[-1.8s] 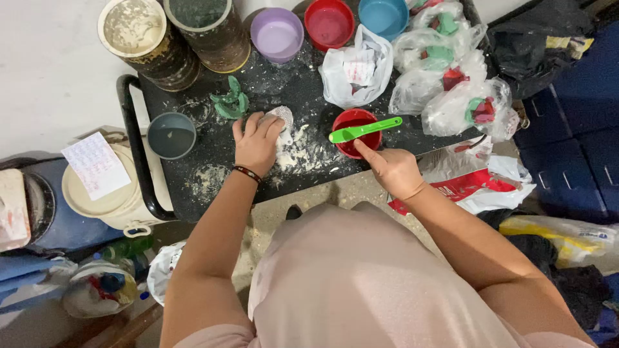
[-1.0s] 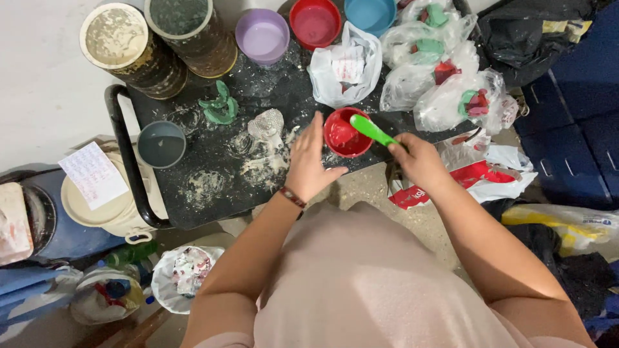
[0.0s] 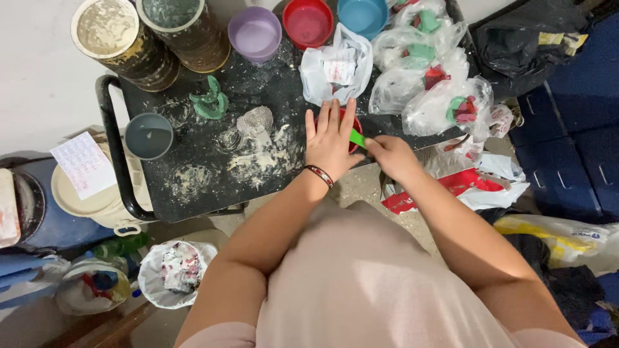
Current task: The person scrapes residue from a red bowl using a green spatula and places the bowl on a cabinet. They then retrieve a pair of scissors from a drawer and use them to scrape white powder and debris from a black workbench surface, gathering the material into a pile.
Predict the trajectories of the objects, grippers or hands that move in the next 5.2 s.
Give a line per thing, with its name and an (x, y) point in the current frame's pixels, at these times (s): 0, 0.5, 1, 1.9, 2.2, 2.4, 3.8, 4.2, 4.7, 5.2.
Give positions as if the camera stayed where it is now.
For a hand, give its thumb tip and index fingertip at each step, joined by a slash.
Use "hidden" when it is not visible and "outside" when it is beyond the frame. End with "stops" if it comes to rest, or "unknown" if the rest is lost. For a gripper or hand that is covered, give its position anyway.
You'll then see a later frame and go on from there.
red mixing bowl with white residue: (354, 132) (352, 133) (333, 132) (394, 156) (428, 205) (457, 200) (610, 203) outside outside (597, 118)
green plastic spatula: (360, 140) (399, 158) (370, 115) (427, 181) (480, 190) (471, 211) outside outside (612, 154) outside
left hand: (361, 156)/(351, 99) (356, 151)/(349, 100) (332, 159)/(311, 125) (383, 118)/(414, 127) (457, 188)/(462, 189) (478, 191)/(490, 183) outside outside outside (615, 80)/(609, 85)
right hand: (365, 140)/(367, 150) (416, 160)/(418, 167) (369, 126)/(364, 128) (435, 199)/(441, 191) (492, 201)/(486, 193) (490, 244)/(486, 230) outside outside (604, 189)/(594, 164) outside

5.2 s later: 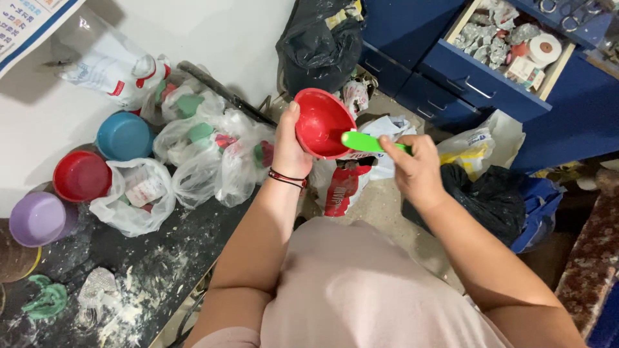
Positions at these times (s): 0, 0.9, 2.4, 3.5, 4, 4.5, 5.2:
red mixing bowl with white residue: (323, 124) (320, 129) (311, 189) (329, 196) (327, 192) (319, 172) (325, 176)
green plastic spatula: (372, 144) (368, 162) (376, 185) (348, 202) (372, 183) (339, 208) (378, 183)
left hand: (297, 101)/(307, 99) (311, 131)/(301, 103) (291, 184)/(295, 168) (317, 184)/(315, 169) (338, 186)/(323, 161) (314, 174)/(295, 145) (313, 161)/(314, 151)
right hand: (401, 150)/(383, 139) (383, 180)/(376, 188) (386, 199)/(384, 187) (365, 204)/(368, 217) (394, 192)/(388, 177) (358, 223)/(345, 217) (391, 191)/(389, 180)

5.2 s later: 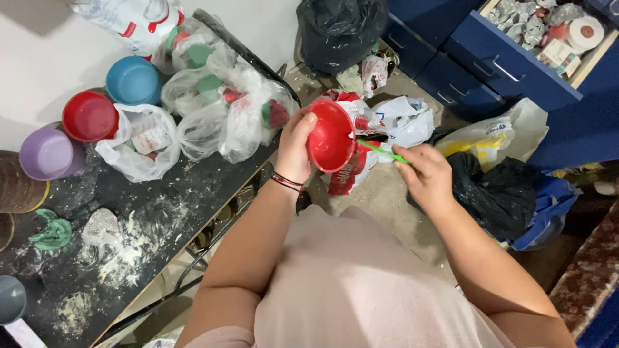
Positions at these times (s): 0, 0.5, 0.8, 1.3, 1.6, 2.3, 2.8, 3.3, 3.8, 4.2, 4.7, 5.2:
red mixing bowl with white residue: (328, 135) (331, 140) (321, 122) (335, 121) (335, 116) (343, 110) (341, 117) (321, 105) (303, 160) (299, 168) (310, 199) (293, 186)
green plastic spatula: (382, 151) (376, 140) (345, 158) (365, 135) (353, 134) (362, 126) (376, 121) (344, 157) (369, 137) (380, 164) (378, 170) (351, 191)
left hand: (317, 116)/(320, 109) (342, 133)/(332, 108) (332, 118)/(322, 95) (350, 126)/(340, 96) (346, 113)/(339, 90) (322, 89)/(337, 84) (360, 123)/(347, 90) (325, 108)/(307, 79) (288, 147)/(288, 142) (285, 157)/(285, 150) (291, 192)/(298, 178) (272, 171)/(278, 158)
right hand: (394, 161)/(393, 149) (394, 149)/(392, 136) (352, 171)/(354, 164) (378, 147)/(375, 136) (357, 151)/(362, 138) (379, 139)/(376, 125) (395, 134)/(390, 120) (364, 169)/(356, 178) (379, 153)/(376, 138) (389, 187)/(388, 171) (385, 187)/(385, 169) (373, 189)/(363, 189)

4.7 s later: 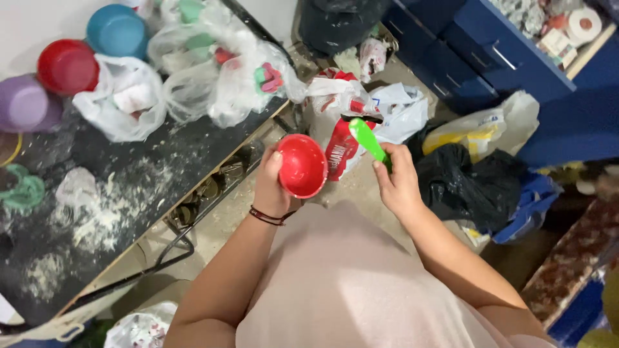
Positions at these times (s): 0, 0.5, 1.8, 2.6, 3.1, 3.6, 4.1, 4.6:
red mixing bowl with white residue: (301, 166) (275, 156) (269, 109) (280, 120) (140, 134) (151, 150) (395, 105) (548, 55)
green plastic spatula: (371, 143) (344, 159) (365, 115) (382, 156) (268, 144) (196, 140) stops
left hand: (281, 157)/(289, 145) (262, 130)/(270, 119) (258, 113)/(254, 100) (268, 124)/(267, 109) (100, 140)/(122, 113) (118, 153)/(133, 135) (352, 100)/(358, 85) (476, 65)/(465, 60)
right hand: (377, 161)/(378, 143) (366, 161)/(355, 159) (375, 135)/(373, 119) (383, 170)/(388, 157) (293, 154)/(276, 140) (219, 158)/(212, 158) (423, 133)/(413, 128) (524, 102)/(528, 93)

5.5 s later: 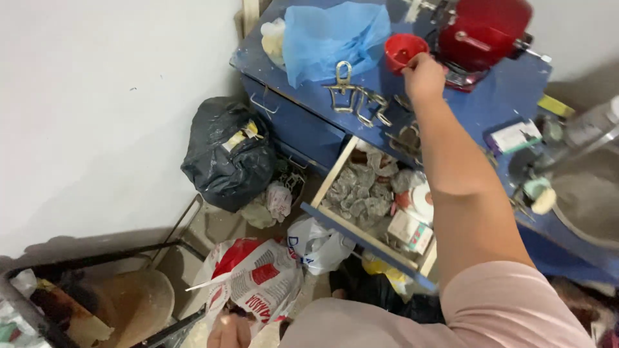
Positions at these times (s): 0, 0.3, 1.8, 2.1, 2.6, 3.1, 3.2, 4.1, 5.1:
red mixing bowl with white residue: (405, 52) (403, 30) (388, 34) hidden hidden hidden hidden hidden hidden
blue drawer with metal handle: (377, 215) (377, 215) (392, 185) (369, 197) (303, 274) (303, 274) (303, 274) hidden hidden
left hand: (231, 320)/(244, 321) (250, 312)/(258, 334) outside outside outside outside outside outside outside
right hand: (404, 71)/(410, 67) (398, 55)/(406, 48) (371, 183)/(369, 177) (339, 196)/(350, 176) outside outside outside outside outside

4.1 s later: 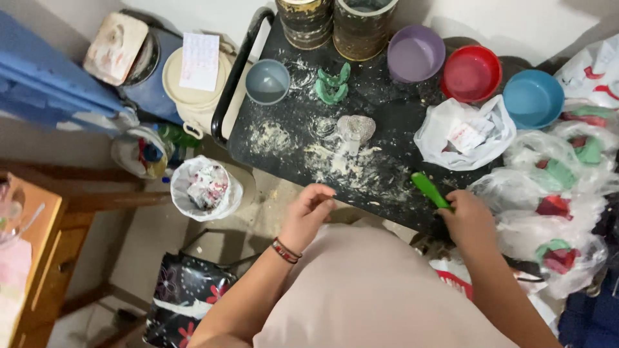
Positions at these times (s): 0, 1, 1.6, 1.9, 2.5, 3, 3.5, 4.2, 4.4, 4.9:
green plastic spatula: (433, 193) (444, 201) stops
gray bowl: (267, 82) (288, 105) (403, 182) stops
green dental impression molds: (332, 85) (332, 85) (332, 85) (340, 87) (384, 92) (402, 96) (394, 92) stops
left hand: (331, 203)/(332, 193) (262, 110)/(273, 81) (371, 151)/(387, 128) (323, 104)/(335, 88) (369, 105)/(376, 100) (384, 111)/(392, 105) (348, 105)/(359, 88) (270, 155)/(280, 154) (240, 169)/(251, 184) (230, 190)/(207, 156)
right hand: (440, 208)/(449, 197) (407, 200)/(414, 186) (460, 210)/(466, 195) (463, 222)/(473, 208) (471, 261)/(483, 253) (460, 246)/(475, 235) (433, 216)/(442, 204) (409, 178)/(404, 174) (329, 169)/(330, 173) (216, 205)/(193, 179)

